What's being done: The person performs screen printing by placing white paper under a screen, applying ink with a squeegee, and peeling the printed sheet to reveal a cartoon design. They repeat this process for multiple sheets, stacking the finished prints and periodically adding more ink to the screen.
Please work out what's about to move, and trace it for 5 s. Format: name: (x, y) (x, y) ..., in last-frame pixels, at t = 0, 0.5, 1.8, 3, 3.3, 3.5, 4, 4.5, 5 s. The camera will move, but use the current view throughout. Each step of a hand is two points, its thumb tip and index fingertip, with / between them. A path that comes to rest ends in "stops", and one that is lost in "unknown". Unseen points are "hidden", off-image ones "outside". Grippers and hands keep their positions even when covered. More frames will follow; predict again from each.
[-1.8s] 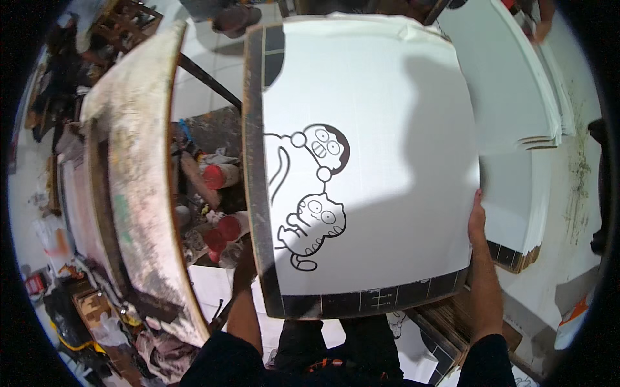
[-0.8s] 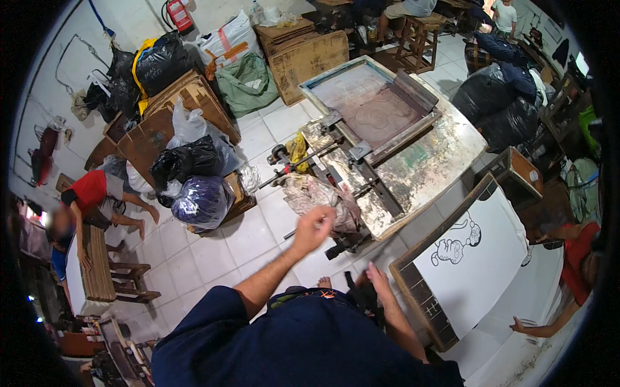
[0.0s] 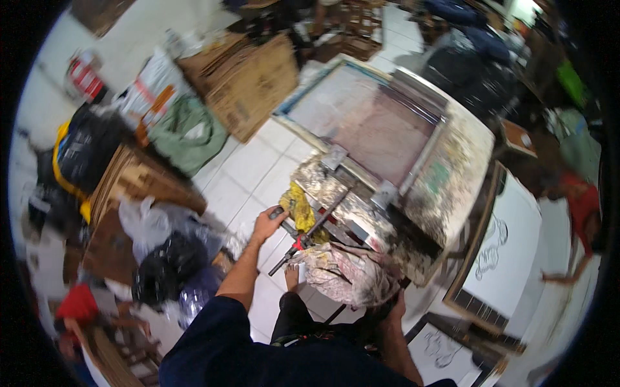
paint-stained printing table: (407, 174) (409, 168) (411, 149) stops
hinged printing screen frame: (360, 124) (363, 121) (373, 116) stops
left hand: (286, 210)/(279, 207) (284, 208)/(280, 215) (343, 333)/(342, 327) (404, 311)/(401, 309) (433, 323)/(430, 320) (456, 320)/(453, 320) (517, 300)/(515, 306) (557, 274)/(566, 263) (554, 267)/(562, 257)
right hand: (401, 286)/(388, 279) (401, 277)/(388, 275) outside (450, 367)/(445, 365) (489, 364)/(483, 360) (520, 355)/(514, 351) (502, 343)/(511, 348) (504, 344)/(513, 346) (502, 341)/(503, 342)

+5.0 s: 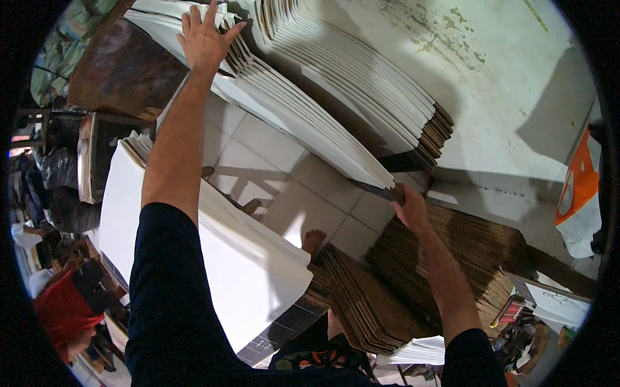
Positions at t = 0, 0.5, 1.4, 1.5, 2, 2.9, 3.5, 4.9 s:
bundle of boards with cartoon-printed white sheets: (308, 121) (309, 145) (342, 190) (343, 190) (336, 196) outside outside hidden
left hand: (243, 25)/(215, 1) (229, 39)/(198, 13) (290, 132)/(315, 119) (292, 138)/(313, 126) (250, 135)/(265, 128) unknown
right hand: (391, 202)/(398, 186) (406, 247)/(409, 234) (403, 280)/(411, 264) (402, 281)/(410, 265) (420, 291)/(424, 272) outside outside unknown

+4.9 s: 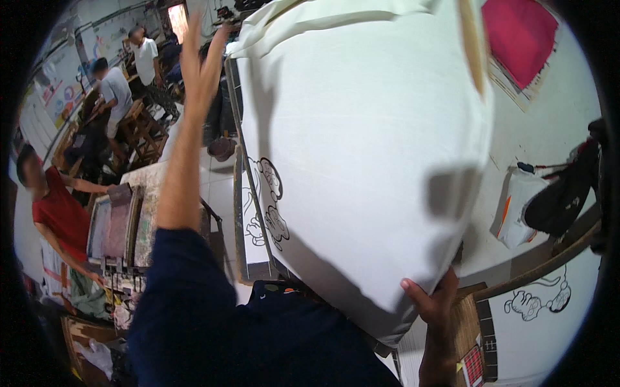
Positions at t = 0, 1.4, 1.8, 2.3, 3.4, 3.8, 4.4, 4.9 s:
bundle of boards with cartoon-printed white sheets: (358, 164) (290, 194) (293, 207) (283, 203) stops
left hand: (238, 44)/(228, 25) (222, 223)/(228, 230) (232, 243)/(236, 252) (228, 297)/(223, 297) (186, 308)/(177, 296) (184, 313)/(181, 301) (188, 311)/(189, 301) (198, 309)/(203, 305)
right hand: (405, 283)/(424, 254) (365, 202)/(373, 204) (362, 216)/(382, 219) (333, 235)/(347, 227) (274, 273)/(285, 267) (282, 283)/(288, 278) (281, 273)/(284, 273) (219, 188)/(227, 189)

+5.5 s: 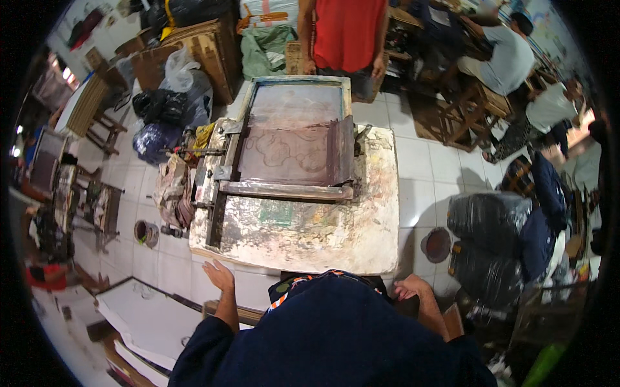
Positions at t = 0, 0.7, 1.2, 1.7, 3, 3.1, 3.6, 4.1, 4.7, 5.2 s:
left hand: (215, 260)/(206, 262) (353, 330)/(343, 332) (426, 328)/(422, 332) (416, 357)/(413, 362) outside outside outside outside outside outside
right hand: (394, 284)/(395, 293) (400, 247)/(406, 242) (374, 293)/(371, 285) (361, 327)/(354, 320) outside outside outside outside outside outside

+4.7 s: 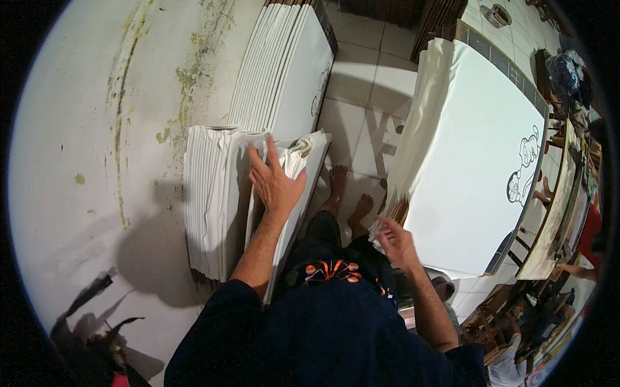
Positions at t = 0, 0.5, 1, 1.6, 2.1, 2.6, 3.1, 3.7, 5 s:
bundle of boards with cartoon-printed white sheets: (286, 208) (294, 205) (308, 160) (305, 151) (302, 149) (262, 172) (227, 181) (498, 160) (493, 187)
left hand: (299, 171)/(267, 139) (283, 226)/(269, 214) (299, 144)/(288, 132) (320, 74)/(297, 48) (311, 67)/(312, 45) (274, 380)/(125, 298) outside (325, 277)/(321, 253) (489, 227)/(482, 219)
right hand: (377, 234)/(378, 218) (334, 267)/(332, 256) (324, 250)/(320, 248) (316, 220)/(299, 220) (309, 222)/(293, 222) (310, 225)/(291, 228) (420, 192)/(400, 197) (535, 241)/(523, 243) (543, 261)/(543, 256)

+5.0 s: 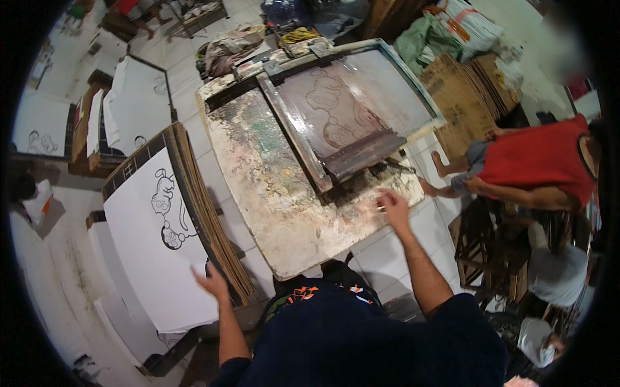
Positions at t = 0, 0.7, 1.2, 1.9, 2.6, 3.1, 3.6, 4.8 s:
paint-stained printing table: (300, 169) (291, 173) (284, 182) (302, 169) (307, 158) stops
hinged printing screen frame: (349, 111) (342, 109) (335, 112) (345, 105) (371, 87) outside outside outside
ink-covered squeegee: (364, 157) (364, 168) (367, 177) (360, 167) (373, 132) hidden hidden hidden
single board with cartoon-printed white sheet: (158, 237) (158, 237) (158, 237) (158, 237) (158, 237) (158, 237) (172, 245) (292, 207)
left hand: (209, 263)/(193, 265) (242, 214)/(249, 216) (242, 223)/(249, 223) (248, 221)/(238, 227) (292, 172)/(312, 166) (394, 159)/(390, 159) (246, 283)/(232, 281) (322, 241)/(304, 235)
right hand: (380, 198)/(375, 192) (398, 138)/(391, 140) (399, 146)/(393, 147) (412, 147)/(405, 148) (368, 146)/(367, 123) outside outside outside

